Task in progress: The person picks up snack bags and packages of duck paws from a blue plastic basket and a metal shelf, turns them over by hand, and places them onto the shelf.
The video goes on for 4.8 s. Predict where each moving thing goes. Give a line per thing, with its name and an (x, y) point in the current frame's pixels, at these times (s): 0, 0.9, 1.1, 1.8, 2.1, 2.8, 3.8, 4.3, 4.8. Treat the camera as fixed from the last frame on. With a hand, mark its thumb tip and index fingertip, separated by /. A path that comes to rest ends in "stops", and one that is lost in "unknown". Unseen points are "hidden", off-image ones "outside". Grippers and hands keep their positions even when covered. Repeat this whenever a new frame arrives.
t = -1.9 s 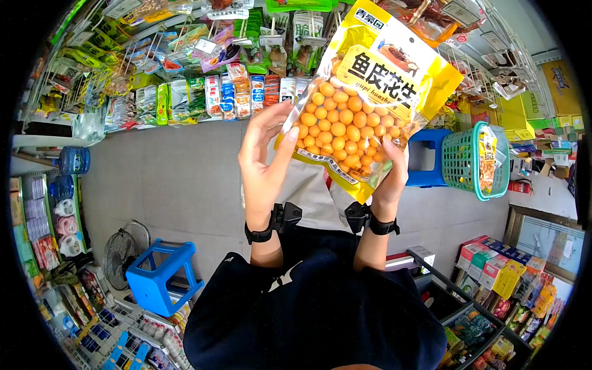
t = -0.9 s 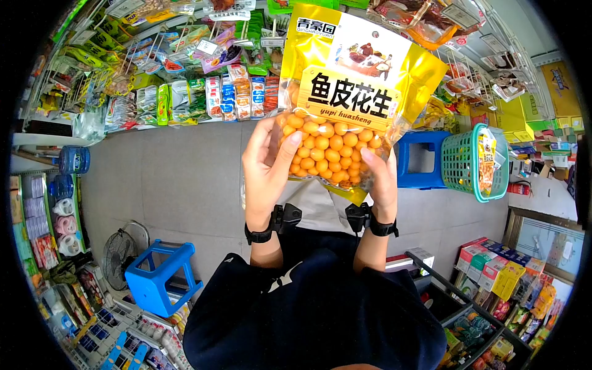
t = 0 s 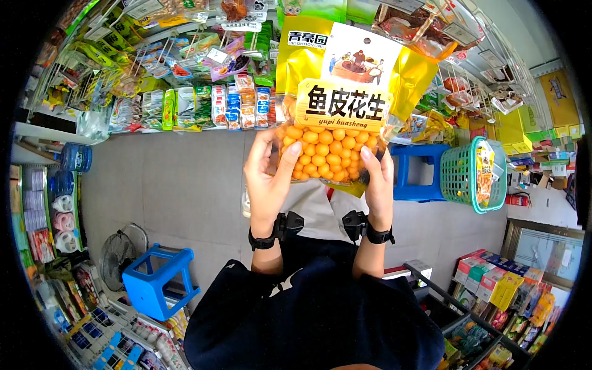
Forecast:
yellow bag of coated peanuts: (344, 107) (300, 53) (293, 37) (193, 19) (116, 34) hidden hidden hidden hidden
left hand: (297, 142)/(289, 128) (248, 114)/(239, 99) (241, 106)/(228, 92) (173, 92)/(165, 75) (110, 102)/(108, 84) unknown
right hand: (365, 147)/(364, 125) (341, 114)/(339, 90) (335, 109)/(334, 83) (266, 101)/(266, 74) (201, 87)/(201, 63) (84, 20)/(95, 13) unknown

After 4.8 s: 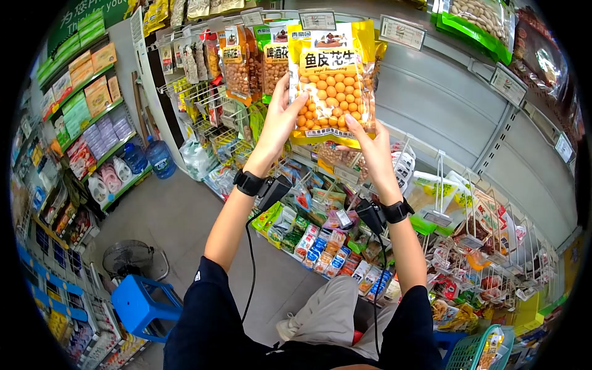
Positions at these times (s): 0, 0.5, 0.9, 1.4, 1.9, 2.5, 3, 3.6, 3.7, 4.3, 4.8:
yellow bag of coated peanuts: (332, 82) (334, 79) (344, 72) (351, 67) (349, 66) (344, 73) stops
left hand: (307, 91)/(294, 71) (308, 106)/(312, 107) (317, 119)/(309, 106) (316, 133)/(317, 126) (316, 134)/(319, 130) (316, 135)/(319, 132) (308, 214)/(312, 206) (344, 296)/(347, 290) (345, 300)/(348, 291) (347, 314)/(348, 303) (350, 311)/(350, 303)
right hand: (352, 116)/(349, 110) (353, 105)/(348, 104) (358, 92)/(356, 90) (361, 91)/(362, 92) (355, 98)/(362, 99) (373, 112)/(372, 111) (402, 206)/(396, 199) (421, 311)/(418, 307) (416, 317)/(413, 314) (394, 343)/(395, 341) (395, 342)/(396, 339)

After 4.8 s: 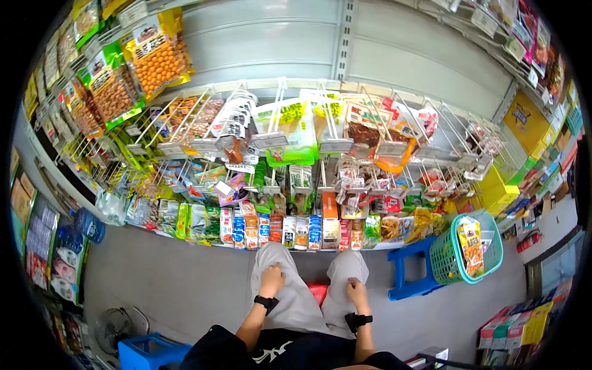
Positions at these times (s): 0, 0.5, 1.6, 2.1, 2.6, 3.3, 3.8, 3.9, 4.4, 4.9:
yellow bag of coated peanuts: (471, 246) (471, 246) (474, 243) (470, 240) (493, 238) (404, 228) (352, 240) (349, 239) (319, 224) (348, 222)
left hand: (282, 272)/(278, 264) (295, 271)/(294, 265) (319, 277)/(319, 271) (326, 276)/(328, 271) (323, 276)/(326, 272) (333, 250)/(335, 243) (332, 272)/(331, 262) (330, 269)/(328, 261) (315, 252)/(312, 244) (332, 270)/(337, 246)
right hand: (349, 281)/(350, 277) (355, 283)/(355, 278) (462, 253)/(479, 247) (472, 254)/(479, 245) (497, 246)/(497, 244) (417, 243)/(414, 235) (375, 252)/(373, 244) (371, 251)/(371, 239) (326, 268)/(342, 239) (333, 253)/(340, 236)

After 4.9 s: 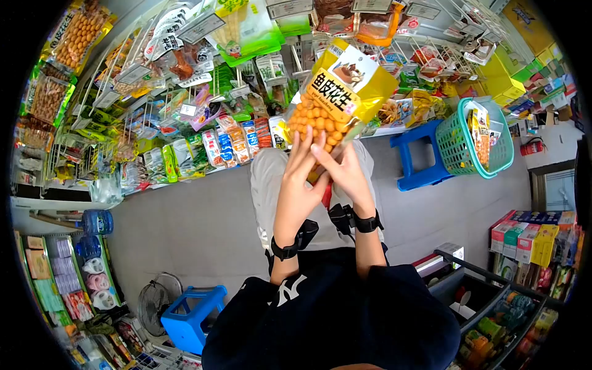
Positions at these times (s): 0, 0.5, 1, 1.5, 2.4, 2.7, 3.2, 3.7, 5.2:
yellow bag of coated peanuts: (333, 100) (358, 105) (348, 114) (341, 113) (337, 109) stops
left hand: (326, 167)/(325, 134) (298, 159)/(275, 132) (305, 173)/(292, 150) (297, 173)/(284, 154) (296, 174)/(284, 153) (297, 176)/(288, 153) (295, 179)/(285, 156) (294, 180)/(283, 157) (292, 180)/(280, 158)
right hand: (321, 144)/(326, 121) (362, 141)/(366, 123) (368, 154)/(370, 130) (353, 170)/(355, 140) (347, 183)/(353, 148) (352, 180)/(355, 144) (353, 177)/(358, 143) (352, 180)/(352, 149) (351, 177)/(350, 155)

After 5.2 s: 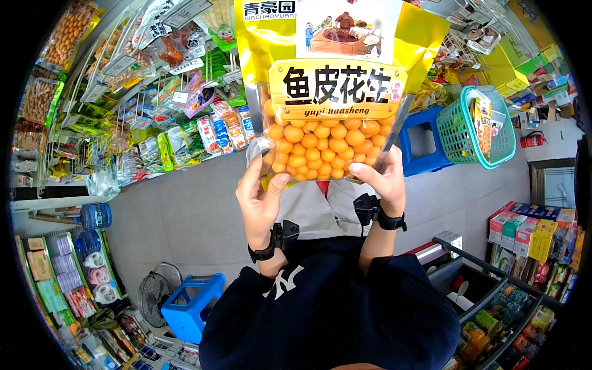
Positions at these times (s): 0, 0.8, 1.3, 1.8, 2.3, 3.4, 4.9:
yellow bag of coated peanuts: (333, 94) (335, 94) (334, 94) (337, 96) (342, 117) (293, 130) (286, 96)
left hand: (286, 170)/(273, 146) (289, 170)/(278, 144) (291, 171)/(281, 145) (293, 172)/(278, 142) (294, 202)/(265, 162) (279, 177)/(247, 143) (272, 175)/(251, 148)
right hand: (350, 166)/(349, 142) (358, 151)/(358, 127) (362, 150)/(359, 130) (369, 150)/(365, 132) (389, 176)/(391, 140) (341, 182)/(341, 156) (318, 179)/(323, 138)

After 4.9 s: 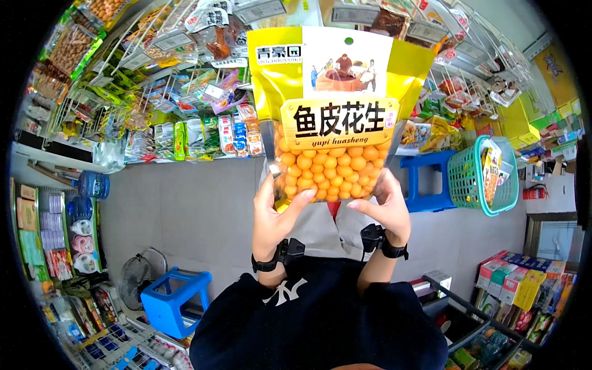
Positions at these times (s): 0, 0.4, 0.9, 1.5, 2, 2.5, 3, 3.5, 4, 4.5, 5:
yellow bag of coated peanuts: (338, 120) (316, 115) (273, 112) (162, 131) (111, 138) (76, 122) (57, 79) hidden hidden hidden hidden
left hand: (310, 190)/(295, 160) (297, 185)/(283, 160) (259, 184)/(243, 158) (173, 194)/(163, 177) (130, 200)/(117, 182) (83, 181)/(86, 160) (55, 125)/(67, 104) (47, 89)/(60, 70) (43, 83)/(56, 64) unknown
right hand: (350, 202)/(360, 165) (336, 191)/(345, 155) (304, 185)/(309, 150) (212, 182)/(211, 149) (161, 182)/(156, 148) (114, 152)/(113, 122) (77, 92)/(86, 72) (66, 55)/(80, 37) (64, 50)/(77, 30) (59, 49)/(71, 30) (55, 50)/(68, 34)

